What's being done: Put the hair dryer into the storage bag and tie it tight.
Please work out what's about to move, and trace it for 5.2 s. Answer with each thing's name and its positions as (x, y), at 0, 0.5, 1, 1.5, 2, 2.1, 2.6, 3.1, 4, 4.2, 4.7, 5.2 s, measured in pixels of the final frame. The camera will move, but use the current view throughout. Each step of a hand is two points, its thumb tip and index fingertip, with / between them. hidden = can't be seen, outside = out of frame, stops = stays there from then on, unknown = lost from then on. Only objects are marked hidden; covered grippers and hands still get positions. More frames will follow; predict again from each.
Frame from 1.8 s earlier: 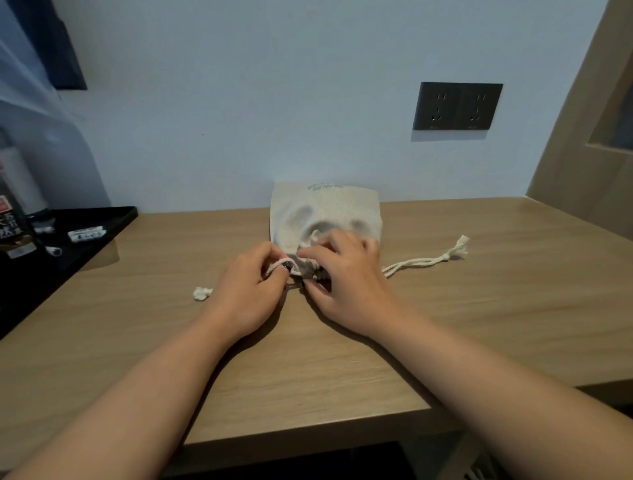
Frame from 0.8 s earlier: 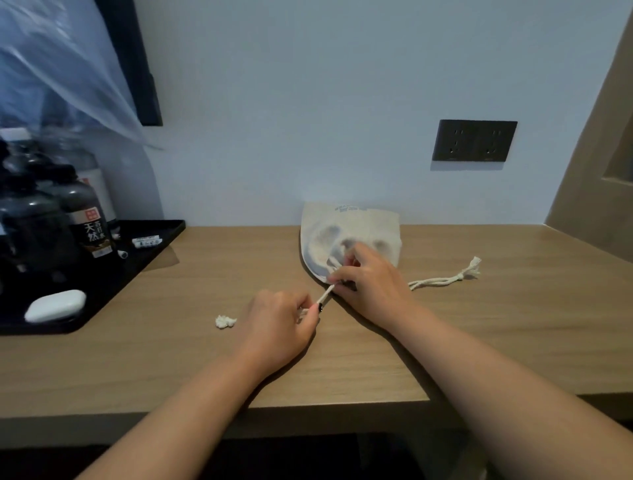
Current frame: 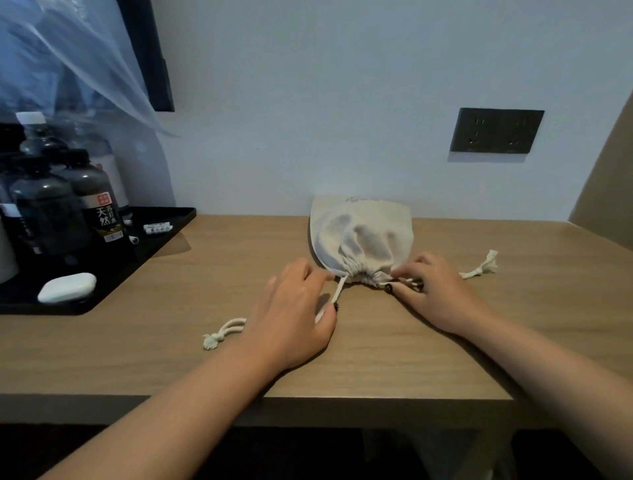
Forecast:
cream cloth drawstring bag: (361, 239) (367, 230) (369, 229) (367, 230) (366, 239) (367, 241) (380, 274) (388, 295) (392, 289) (389, 287) (385, 285) (390, 291)
left hand: (337, 298)/(338, 270) (384, 278)/(395, 269) (381, 278)/(394, 272) (377, 277)/(386, 266) (334, 304)/(331, 283) (333, 316)/(333, 296) (309, 357)/(317, 329) (368, 455)/(344, 432) (429, 444)/(445, 455) (432, 453)/(442, 462) (435, 466)/(437, 456) (427, 472)/(424, 464)
right hand: (391, 286)/(390, 273) (405, 265)/(401, 273) (401, 267)/(429, 298) (402, 268)/(414, 301) (400, 306)/(411, 327) (402, 318)/(410, 340) (430, 404)/(406, 400) (479, 468)/(446, 464) outside outside outside/(458, 433) outside/(436, 460)

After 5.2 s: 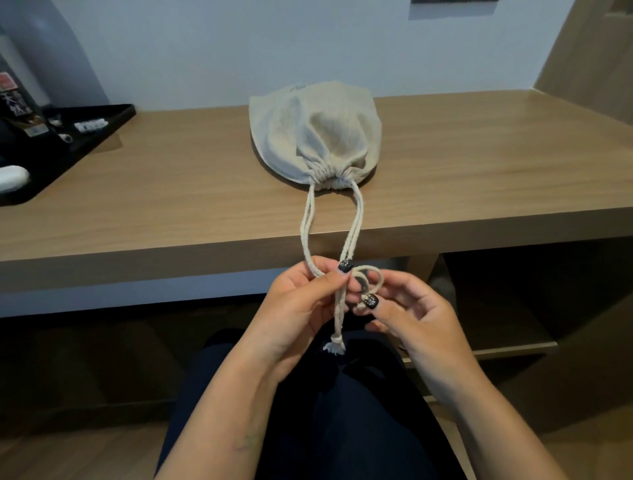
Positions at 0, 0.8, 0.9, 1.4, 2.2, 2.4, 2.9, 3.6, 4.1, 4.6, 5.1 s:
cream cloth drawstring bag: (316, 134) (311, 138) (308, 139) (301, 145) (307, 148) (308, 148) (312, 147) (317, 146) stops
left hand: (348, 278)/(348, 276) (325, 278)/(311, 289) (331, 280)/(311, 295) (342, 300)/(310, 312) (331, 292)/(310, 303) (329, 294)/(322, 306) (335, 297)/(337, 300) (350, 284)/(366, 284) (340, 264)/(356, 275) (355, 257)/(366, 273) (310, 249)/(318, 261)
right hand: (367, 303)/(365, 281) (388, 312)/(388, 300) (399, 285)/(398, 263) (341, 221)/(345, 206) (348, 280)/(340, 271) (347, 280)/(352, 275) (378, 286)/(373, 251) (422, 297)/(410, 288) (362, 269)/(350, 225) (382, 237)/(376, 255) (418, 237)/(415, 249)

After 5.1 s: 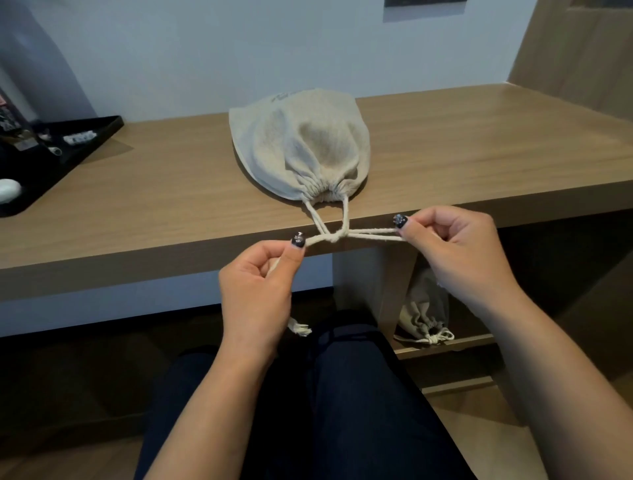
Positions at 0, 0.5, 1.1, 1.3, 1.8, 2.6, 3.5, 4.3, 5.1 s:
cream cloth drawstring bag: (302, 144) (302, 145) (302, 152) (306, 163) (304, 162) (301, 152) (299, 154) (299, 137) (297, 145)
left hand: (298, 241)/(306, 251) (305, 237)/(327, 248) (317, 227)/(318, 237) (284, 237)/(286, 245) (310, 232)/(320, 244) (304, 202)/(304, 219) (284, 210)/(291, 236) (354, 183)/(379, 187) (337, 176)/(355, 180)
right hand: (399, 223)/(397, 235) (364, 211)/(342, 247) (376, 206)/(371, 206) (391, 217)/(388, 208) (338, 234)/(319, 240) (355, 196)/(353, 201) (390, 232)/(384, 245) (384, 101)/(381, 136) (382, 146)/(369, 136)

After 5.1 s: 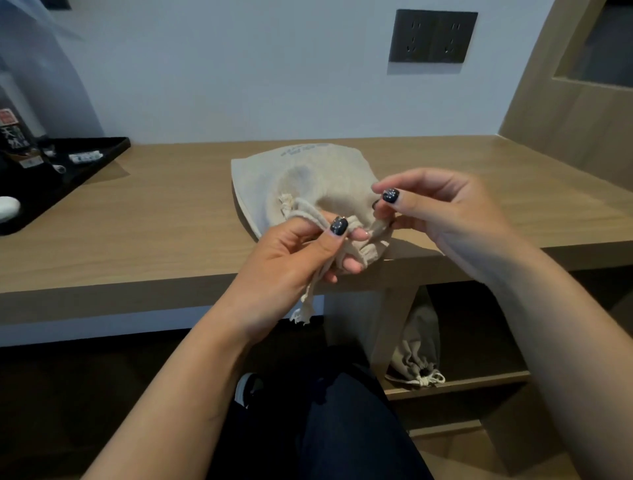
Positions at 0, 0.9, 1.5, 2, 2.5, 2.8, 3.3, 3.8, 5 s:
cream cloth drawstring bag: (307, 194) (314, 191) (318, 192) (320, 192) (326, 193) (325, 193) (324, 190) (319, 186) (312, 198)
left hand: (344, 228)/(360, 232) (360, 235)/(347, 226) (350, 241)/(342, 227) (362, 231)/(348, 232) (359, 235)/(352, 238) (365, 236)/(357, 240) (376, 239)/(361, 233) (355, 229)/(345, 217) (322, 270)/(318, 258)
right hand: (387, 200)/(376, 190) (396, 226)/(387, 209) (364, 247)/(358, 235) (399, 221)/(390, 223) (397, 233)/(396, 234) (399, 257)/(377, 227) (369, 272)/(365, 244) (348, 256)/(352, 242) (351, 259)/(338, 262)

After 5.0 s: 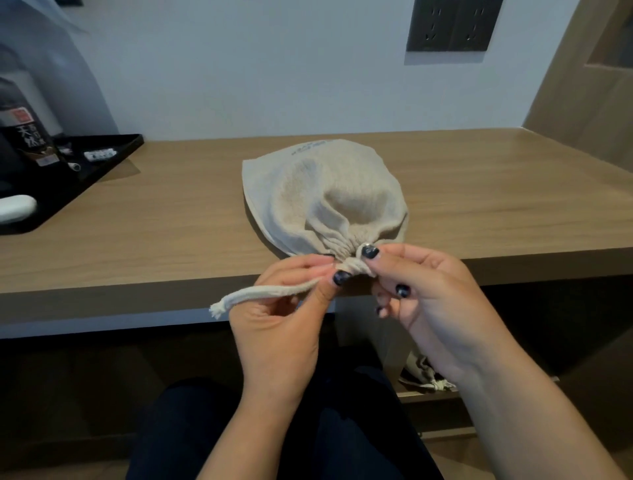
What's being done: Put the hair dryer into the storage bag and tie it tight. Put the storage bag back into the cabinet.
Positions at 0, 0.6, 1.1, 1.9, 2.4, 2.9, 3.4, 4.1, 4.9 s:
cream cloth drawstring bag: (325, 198) (322, 200) (323, 203) (326, 207) (326, 203) (325, 198) (496, 285) outside (525, 377)
left hand: (336, 274)/(331, 261) (257, 257)/(285, 270) (249, 224)/(260, 255) (266, 202)/(267, 204) (310, 174)/(292, 178) (311, 194)/(280, 174) (456, 285)/(439, 257) outside (465, 378)/(449, 343)
right hand: (366, 264)/(352, 266) (391, 226)/(397, 231) (386, 222)/(401, 228) (402, 205)/(409, 195) (338, 170)/(325, 183) (349, 185)/(351, 170) (559, 300)/(525, 223) outside (533, 353)/(531, 354)

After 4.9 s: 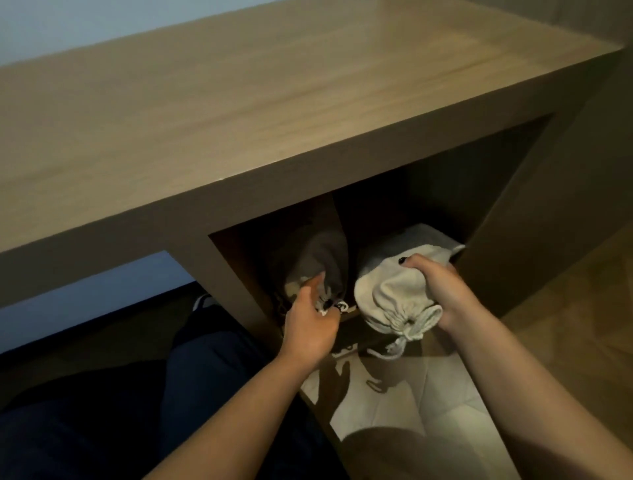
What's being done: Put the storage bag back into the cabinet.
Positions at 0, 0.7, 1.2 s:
cream cloth drawstring bag: (401, 284) (372, 238) (368, 238)
left hand: (336, 306)/(321, 272) (335, 328)/(331, 283) (334, 325)/(331, 284)
right hand: (400, 260)/(410, 256) (373, 229)/(388, 219) (371, 217)/(388, 220)

